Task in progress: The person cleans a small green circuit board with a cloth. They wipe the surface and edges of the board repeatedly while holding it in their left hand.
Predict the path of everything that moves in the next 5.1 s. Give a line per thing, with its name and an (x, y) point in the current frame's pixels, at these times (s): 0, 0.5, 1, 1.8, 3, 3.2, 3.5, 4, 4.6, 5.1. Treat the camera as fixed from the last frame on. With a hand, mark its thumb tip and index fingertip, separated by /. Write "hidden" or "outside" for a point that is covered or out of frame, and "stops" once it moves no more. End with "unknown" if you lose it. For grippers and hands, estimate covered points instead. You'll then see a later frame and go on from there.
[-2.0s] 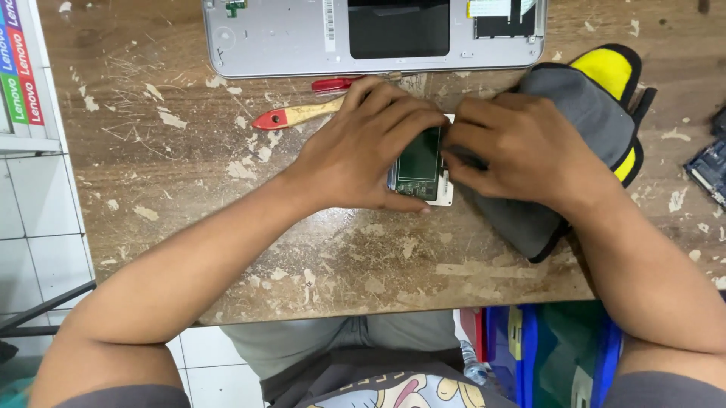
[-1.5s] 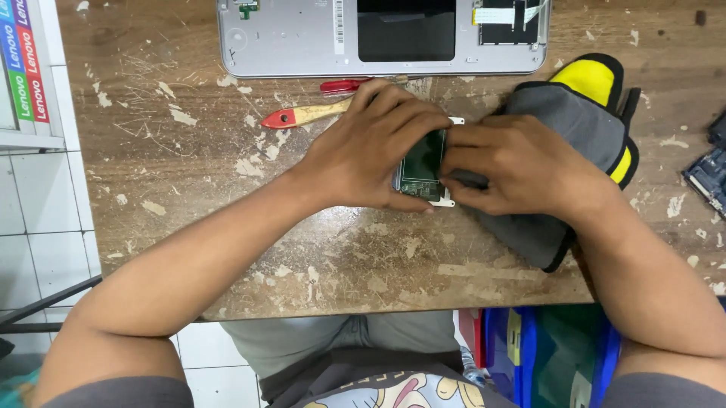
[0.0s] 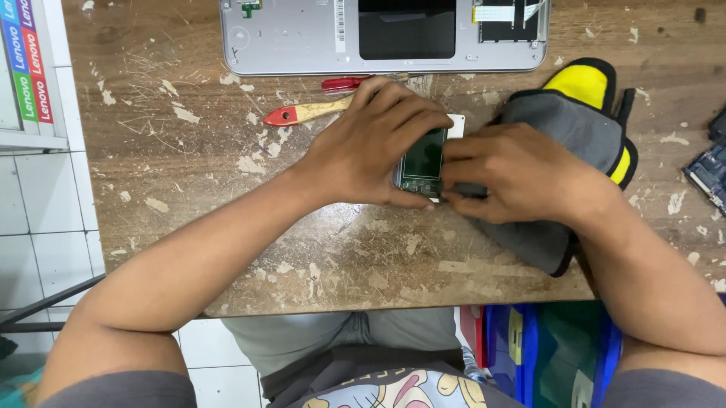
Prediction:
gray and yellow cloth: (552, 165) (565, 157) (568, 157) (571, 155) (557, 155) (557, 155) (559, 157) (561, 158) (548, 166) (557, 161)
left hand: (430, 214)/(448, 124) (430, 214)/(449, 126) (402, 229)/(455, 183) (420, 218)/(458, 152) (435, 200)/(446, 127) (434, 200)/(446, 127) (436, 201)/(446, 129) (433, 198)/(448, 129) (432, 194)/(450, 126) (436, 192)/(451, 126)
right hand: (451, 190)/(454, 180) (471, 122)/(473, 114) (478, 136)/(474, 116) (479, 140)/(475, 121) (467, 172)/(462, 164) (469, 174)/(462, 163) (468, 194)/(469, 190) (458, 191)/(459, 188) (438, 184)/(437, 178) (447, 183)/(452, 183)

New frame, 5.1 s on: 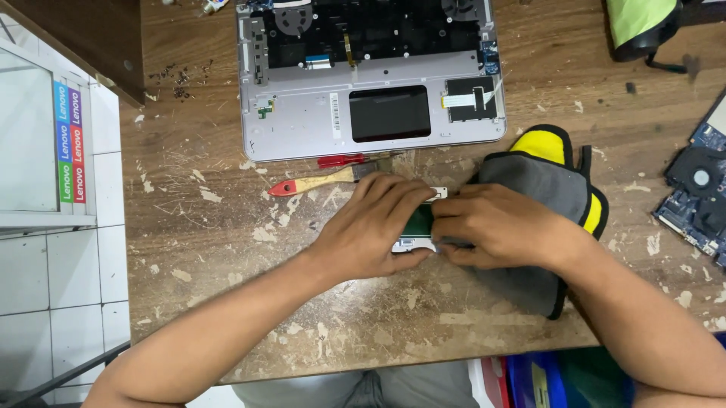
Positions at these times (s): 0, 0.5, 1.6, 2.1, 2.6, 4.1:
right hand: (437, 242)/(443, 241) (435, 240)/(442, 241) (442, 241)/(445, 242) (442, 242)/(443, 243) (443, 246)/(439, 237) (447, 255)/(439, 241)

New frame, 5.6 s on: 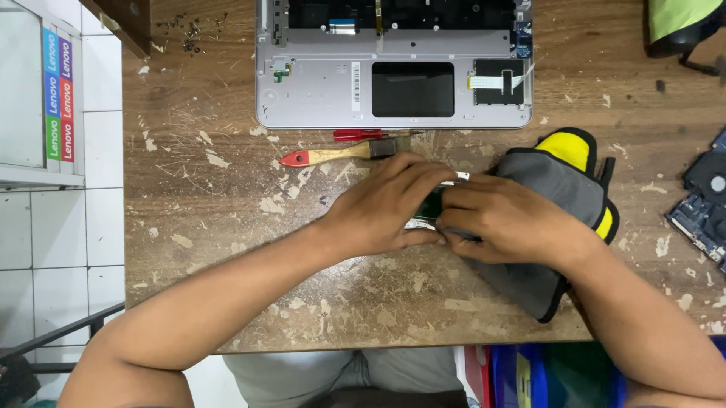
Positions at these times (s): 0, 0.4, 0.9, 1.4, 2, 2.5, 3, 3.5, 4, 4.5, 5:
small green circuit board with metal bracket: (427, 203) (426, 203) (431, 204) (431, 204) (433, 203) (434, 203) (433, 214) (432, 217) (433, 219) (428, 202) (428, 203)
gray and yellow cloth: (540, 221) (546, 218) (550, 212) (551, 211) (552, 212) (550, 210) (552, 207) (560, 208) (567, 204) (560, 200) (553, 208)
left hand: (437, 240)/(453, 174) (441, 240)/(452, 174) (442, 240)/(452, 174) (442, 240)/(452, 176) (443, 240)/(453, 175) (444, 240)/(453, 175) (437, 247)/(459, 185) (442, 265)/(453, 179) (441, 273)/(452, 188) (439, 261)/(460, 192) (437, 246)/(449, 173)
right hand: (449, 231)/(448, 225) (453, 228)/(453, 221) (464, 204)/(460, 192) (464, 193)/(463, 182) (464, 189)/(467, 177) (463, 181)/(467, 170) (466, 182)/(467, 172) (471, 196)/(477, 187) (474, 207)/(473, 196) (473, 175)/(467, 166) (460, 210)/(458, 199)

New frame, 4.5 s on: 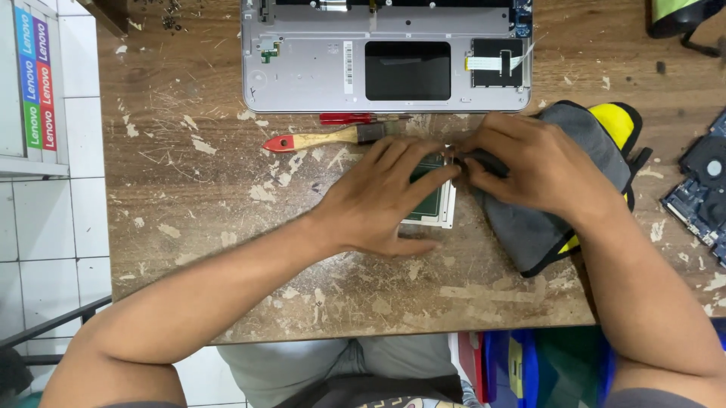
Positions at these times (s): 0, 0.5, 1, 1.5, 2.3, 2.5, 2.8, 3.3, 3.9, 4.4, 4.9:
gray and yellow cloth: (558, 185) (551, 193) (549, 197) (546, 190) (546, 193) (547, 194) (547, 188) (545, 187) (549, 190) stops
left hand: (435, 248)/(456, 177) (433, 233)/(445, 158) (434, 234)/(445, 158) (437, 236)/(444, 154) (438, 234)/(442, 153) (438, 234)/(443, 152) (439, 234)/(443, 152) (440, 233)/(443, 151) (436, 232)/(444, 153) (437, 232)/(444, 155) (429, 229)/(448, 158)
right hand: (469, 160)/(464, 150) (456, 196)/(454, 185) (455, 197)/(451, 189) (463, 150)/(462, 140) (459, 166)/(457, 159) (462, 168)/(458, 162) (460, 161)/(458, 155) (459, 161)/(457, 153) (454, 222)/(446, 217) (453, 229)/(456, 229) (475, 239)/(477, 236)

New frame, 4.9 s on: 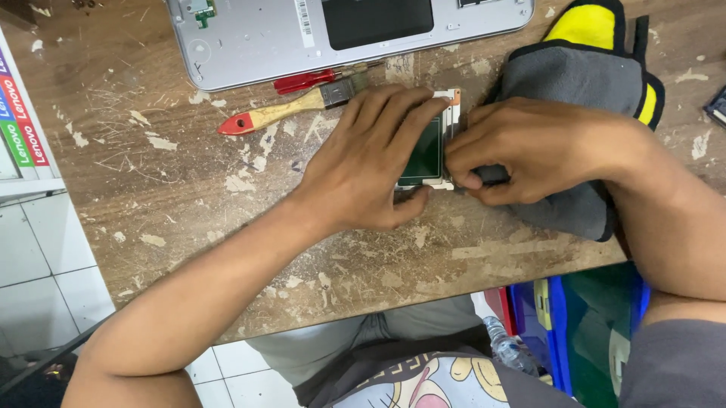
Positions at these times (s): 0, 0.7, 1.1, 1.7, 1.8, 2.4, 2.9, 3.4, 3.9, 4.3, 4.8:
gray and yellow cloth: (573, 120) (567, 125) (565, 126) (548, 127) (553, 130) stops
left hand: (431, 189)/(441, 103) (419, 186)/(440, 103) (423, 184)/(435, 100) (438, 178)/(434, 98) (440, 179)/(433, 96) (439, 180)/(433, 96) (439, 180)/(433, 97) (440, 181)/(433, 97) (442, 181)/(434, 99) (441, 181)/(433, 98) (439, 181)/(434, 122)
right hand: (485, 191)/(487, 188) (472, 181)/(480, 187) (466, 130)/(475, 137) (448, 161)/(461, 163) (454, 139)/(464, 144) (457, 123)/(457, 126) (464, 100)/(460, 100) (460, 107)/(458, 110) (462, 110)/(459, 115) (461, 108)/(458, 110) (460, 94)/(456, 99)

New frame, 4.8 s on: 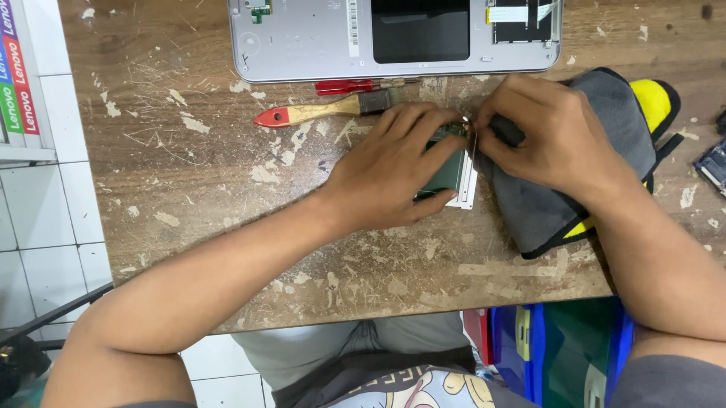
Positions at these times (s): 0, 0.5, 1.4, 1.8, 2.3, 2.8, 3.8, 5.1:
left hand: (458, 195)/(461, 141) (457, 196)/(455, 149) (458, 195)/(461, 151) (455, 194)/(462, 160) (456, 198)/(450, 146) stops
right hand: (488, 119)/(485, 122) (483, 138)/(482, 145) (486, 126)/(486, 132) (486, 127)/(486, 132) (479, 149)/(485, 160) (463, 188)/(478, 192) (490, 122)/(491, 129) (481, 139)/(476, 129)

